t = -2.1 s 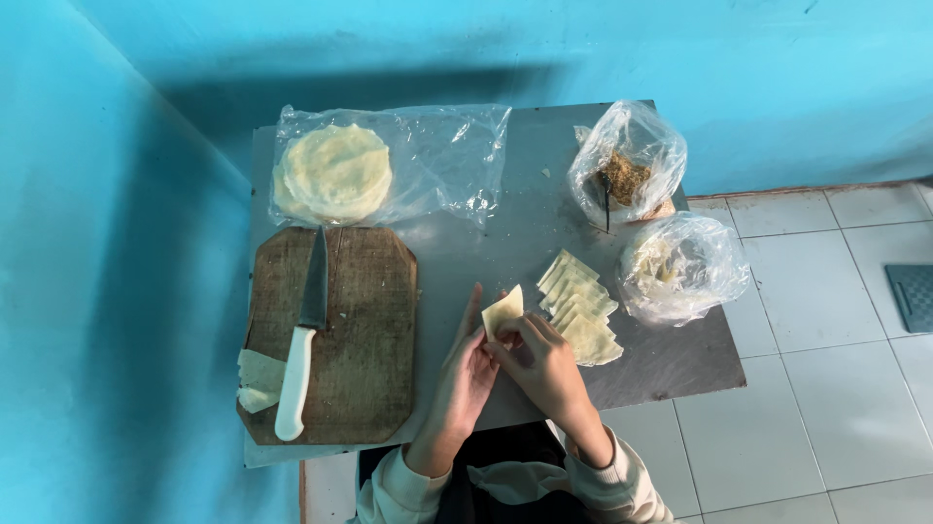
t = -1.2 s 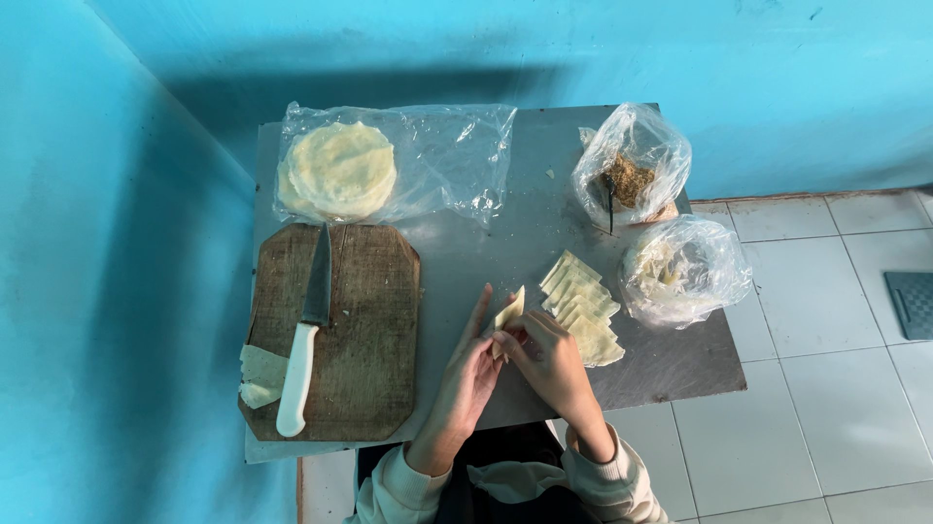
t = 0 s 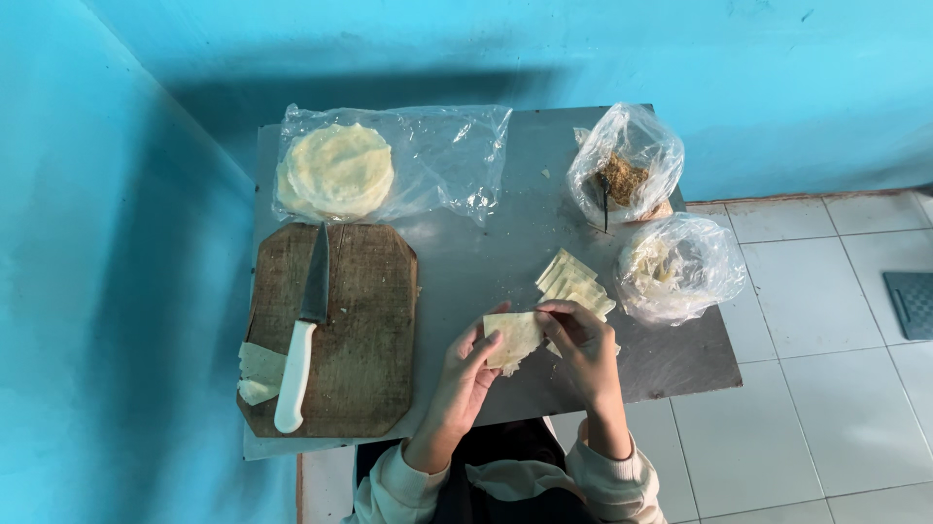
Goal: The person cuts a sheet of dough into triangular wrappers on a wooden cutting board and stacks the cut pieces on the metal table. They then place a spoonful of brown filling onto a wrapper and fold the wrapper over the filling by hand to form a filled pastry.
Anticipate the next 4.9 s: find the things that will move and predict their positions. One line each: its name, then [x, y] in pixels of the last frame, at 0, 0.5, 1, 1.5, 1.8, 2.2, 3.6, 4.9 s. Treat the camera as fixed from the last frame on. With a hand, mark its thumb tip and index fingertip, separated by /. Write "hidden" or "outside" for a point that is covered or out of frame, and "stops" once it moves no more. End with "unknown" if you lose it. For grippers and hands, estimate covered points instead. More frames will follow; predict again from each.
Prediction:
small stack of triangular dough wrappers: [512, 338] [501, 337] [500, 334] [501, 334] [499, 332] [501, 331] [508, 332] [509, 362]
left hand: [494, 336]/[507, 309] [475, 328]/[496, 321] [476, 336]/[501, 314] [483, 358]/[502, 316] [482, 352]/[501, 315] [483, 355]/[500, 315] [501, 352]/[504, 316] [507, 361]/[523, 345]
right hand: [542, 318]/[540, 307] [534, 326]/[538, 310] [516, 366]/[516, 350] [517, 364]/[515, 350] [510, 378]/[508, 362] [507, 378]/[505, 362] [516, 356]/[518, 340] [533, 363]/[549, 360]

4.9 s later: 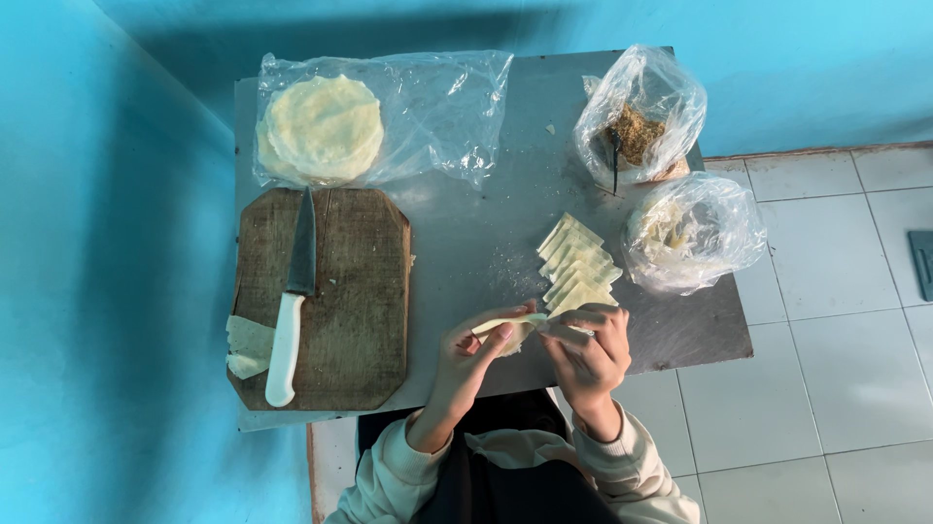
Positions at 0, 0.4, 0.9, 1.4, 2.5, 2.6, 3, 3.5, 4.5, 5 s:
small stack of triangular dough wrappers: [509, 327] [506, 327] [499, 340] [498, 342] [506, 347] [505, 343] [500, 341] [502, 319] [497, 342] [485, 323]
left hand: [507, 327]/[525, 310] [511, 330]/[522, 310] [508, 335]/[511, 322] [506, 335]/[512, 313] [510, 342]/[498, 287] [511, 341]/[495, 287] [512, 342]/[493, 284] [512, 330]/[492, 315] [478, 319]/[484, 324] [494, 338]/[498, 321]
right hand: [535, 329]/[551, 327] [532, 329]/[548, 333] [527, 350]/[531, 347] [527, 353]/[530, 346] [530, 356]/[535, 355] [528, 361]/[536, 356] [520, 340]/[525, 319] [530, 330]/[525, 320] [548, 306]/[540, 307] [532, 335]/[530, 315]

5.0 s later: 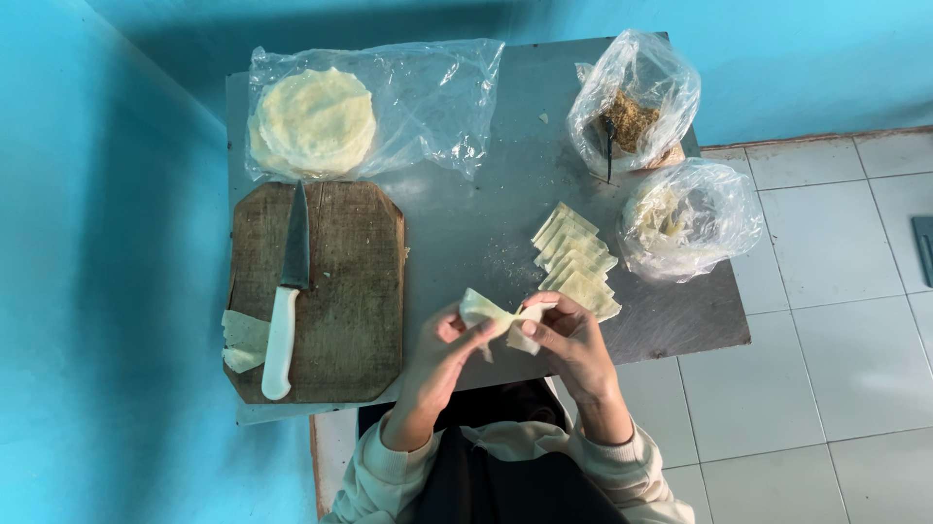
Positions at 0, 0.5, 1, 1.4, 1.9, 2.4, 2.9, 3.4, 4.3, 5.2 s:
small stack of triangular dough wrappers: [483, 313] [473, 320] [449, 315] [503, 326] [501, 343] [496, 319] [490, 281] [538, 288] [557, 287] [567, 278]
single triangular dough wrapper: [526, 330] [520, 330] [551, 305] [518, 338] [505, 320] [537, 339] [570, 332] [577, 321] stops
left hand: [491, 328]/[495, 311] [474, 321]/[471, 302] [455, 319]/[467, 312] [464, 313]/[508, 321] [459, 315]/[517, 326] [512, 349]/[510, 319] [523, 318]/[503, 265] [551, 331]/[547, 275] [556, 333]/[563, 279] [556, 327]/[569, 270]
right hand: [529, 324]/[527, 304] [529, 318]/[525, 304] [553, 303]/[559, 285] [558, 344]/[562, 322] [523, 331]/[523, 307] [556, 352]/[560, 340] [580, 317]/[585, 306] [585, 311]/[592, 301] [576, 313]/[586, 306] [597, 300]/[612, 287]

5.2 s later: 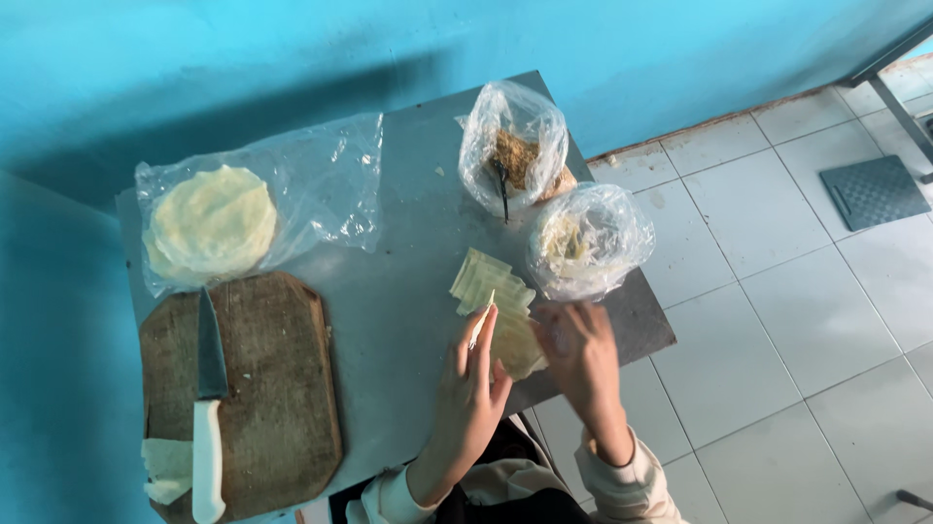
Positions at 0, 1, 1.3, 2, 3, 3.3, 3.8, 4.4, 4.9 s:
small stack of triangular dough wrappers: [481, 320] [468, 305] [499, 332] [418, 323] [252, 346] stops
left hand: [496, 363]/[490, 308] [483, 354]/[480, 298] [498, 352]/[506, 315] [420, 338]/[384, 282] [260, 333]/[228, 318] [405, 383]/[387, 355] [523, 357]/[469, 311] stops
right hand: [534, 325]/[544, 309] [558, 317]/[562, 305] [524, 342]/[530, 310] [452, 310]/[447, 292] [517, 289]/[509, 272] [596, 243]/[595, 225] [574, 274]/[578, 251] [582, 271]/[585, 241] [591, 253]/[588, 230]

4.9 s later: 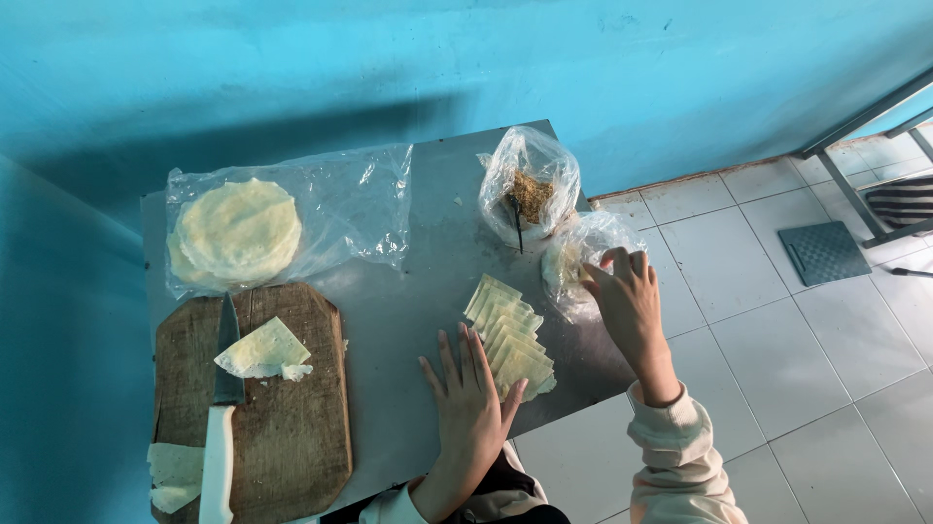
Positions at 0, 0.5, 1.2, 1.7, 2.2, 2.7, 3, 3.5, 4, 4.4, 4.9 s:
left hand: [522, 378]/[469, 334] [521, 379]/[468, 335] [515, 386]/[466, 339] [489, 396]/[495, 365] [487, 400]/[494, 373] [487, 397]/[496, 372] [486, 394]/[495, 370] [489, 396]/[495, 372] [489, 396]/[497, 371] stops
right hand: [586, 286]/[583, 264] [584, 289]/[588, 280] [582, 307]/[577, 288] [523, 399]/[516, 352] [511, 397]/[503, 352] [511, 372]/[498, 333] [513, 363]/[500, 325] [519, 375]/[499, 328] [519, 368]/[501, 329] [510, 364]/[497, 313] [515, 364]/[502, 314]

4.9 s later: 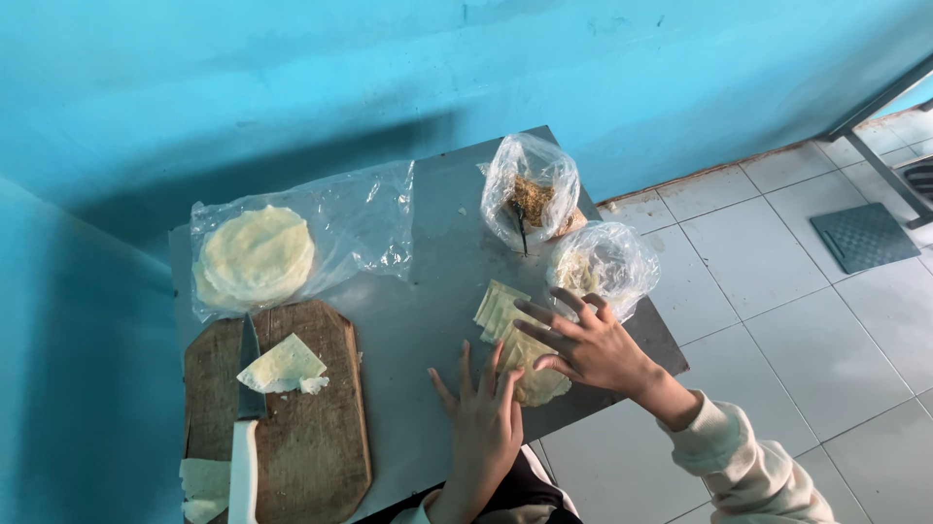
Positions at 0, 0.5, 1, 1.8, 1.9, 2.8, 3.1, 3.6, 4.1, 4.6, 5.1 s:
right hand: [533, 370]/[515, 320] [527, 372]/[508, 322] [532, 368]/[512, 326] [548, 329]/[535, 288] [579, 298]/[571, 264] [573, 317]/[576, 304] [574, 318]/[585, 300] [562, 341]/[526, 303] [543, 344]/[510, 303] [556, 321]/[508, 287] [541, 332]/[500, 311]

